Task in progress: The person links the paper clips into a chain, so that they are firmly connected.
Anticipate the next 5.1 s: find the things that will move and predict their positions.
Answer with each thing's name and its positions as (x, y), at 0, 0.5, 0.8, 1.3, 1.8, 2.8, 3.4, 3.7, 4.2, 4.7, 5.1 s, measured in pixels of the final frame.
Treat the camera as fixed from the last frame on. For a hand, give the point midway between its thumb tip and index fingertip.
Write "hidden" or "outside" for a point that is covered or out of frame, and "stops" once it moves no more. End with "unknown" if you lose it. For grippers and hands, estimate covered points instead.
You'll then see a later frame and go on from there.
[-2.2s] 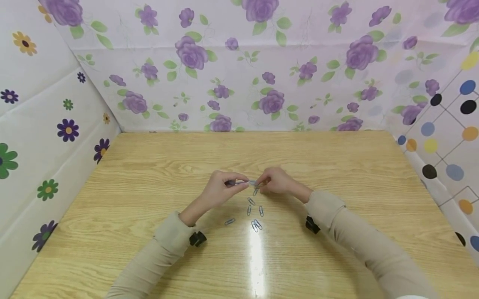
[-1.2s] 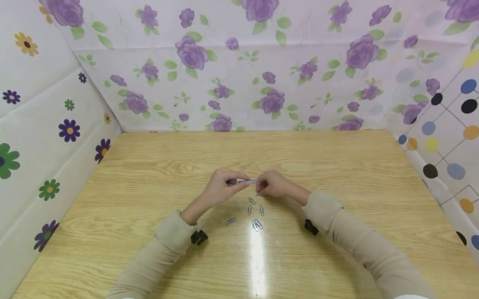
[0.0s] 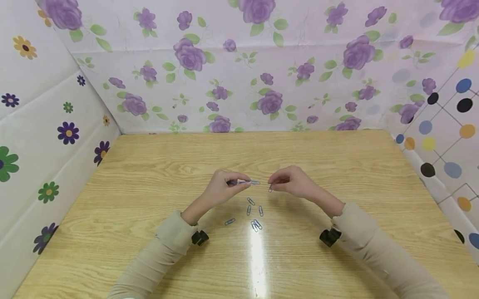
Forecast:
blue paper clip: (271, 188) (273, 186) (269, 183) (264, 180) (259, 182) (257, 182) (257, 181) (257, 181) (255, 182) (254, 181) (250, 180)
right hand: (266, 185) (270, 184) (266, 183) (263, 181) (256, 184) (256, 184) (258, 183) (258, 181) (257, 182) (255, 183) (259, 192)

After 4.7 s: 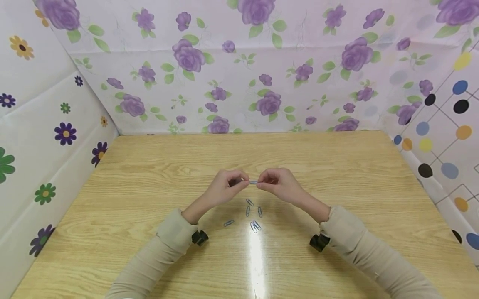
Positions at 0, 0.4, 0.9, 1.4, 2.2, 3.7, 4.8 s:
blue paper clip chain: (242, 181) (239, 180) (237, 179) (236, 179) (235, 182) (225, 198) (238, 183)
blue paper clip: (260, 212) (260, 212) (260, 212) (259, 212) (261, 212) (256, 185) (252, 185)
right hand: (254, 184) (258, 193) (258, 205) (255, 210) (259, 209) (256, 186) (253, 186)

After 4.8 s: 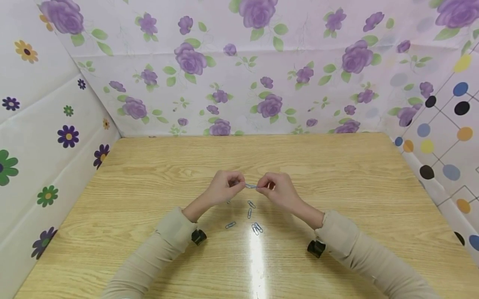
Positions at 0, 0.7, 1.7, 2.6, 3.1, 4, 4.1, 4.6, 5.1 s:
blue paper clip chain: (239, 185) (233, 187) (231, 183) (225, 195) stops
blue paper clip: (254, 187) (254, 187) (249, 184) (243, 175) (244, 176) stops
blue paper clip: (251, 203) (251, 203) (251, 203) (251, 204) (254, 203) (262, 197) stops
left hand: (242, 185) (246, 186) (241, 183) (236, 176) (237, 177) stops
right hand: (254, 188) (254, 186) (253, 196) (248, 203) (252, 203) (258, 197) (259, 195) (261, 196) (261, 192)

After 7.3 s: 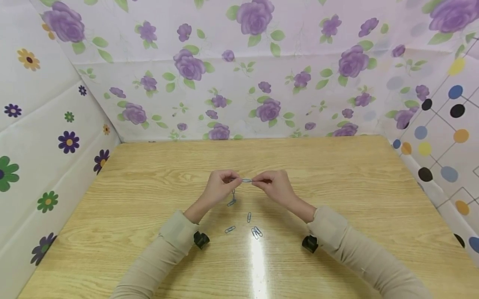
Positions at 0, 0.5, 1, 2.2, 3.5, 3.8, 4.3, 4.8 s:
blue paper clip: (250, 180) (248, 179) (249, 181) (235, 173) (241, 178) (242, 179) (244, 181) (241, 177)
blue paper clip: (259, 232) (259, 232) (259, 232) (259, 232) (261, 210) (259, 201) (260, 189) (250, 177)
left hand: (239, 179) (238, 179) (243, 182) (229, 175) (234, 180) stops
right hand: (249, 181) (249, 180) (250, 181) (254, 226) (259, 208) (259, 196) (257, 187) (251, 178)

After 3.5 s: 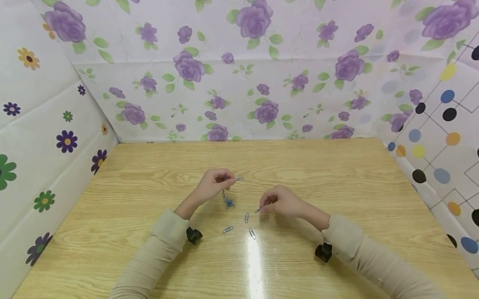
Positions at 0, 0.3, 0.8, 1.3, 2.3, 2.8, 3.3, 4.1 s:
blue paper clip: (259, 210) (257, 201) (258, 189) (248, 177) (246, 176) (245, 179) (246, 180) (236, 175)
right hand: (257, 208) (257, 197) (256, 188) (249, 178) (246, 179) (246, 179) (248, 181) (250, 207)

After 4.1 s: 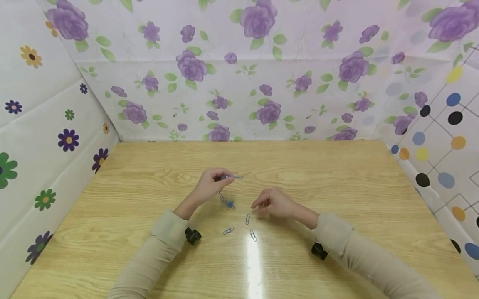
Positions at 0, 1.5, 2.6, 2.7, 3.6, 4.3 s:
blue paper clip: (238, 176) (239, 174) (246, 180) (245, 180) (248, 183) (246, 185)
blue paper clip: (248, 218) (249, 219) (259, 194) (258, 191) (253, 184) (251, 186)
left hand: (232, 178) (232, 176) (238, 182) (239, 182) (244, 185) (241, 186)
right hand: (251, 208) (248, 216) (258, 194) (258, 192) (252, 185) (251, 186)

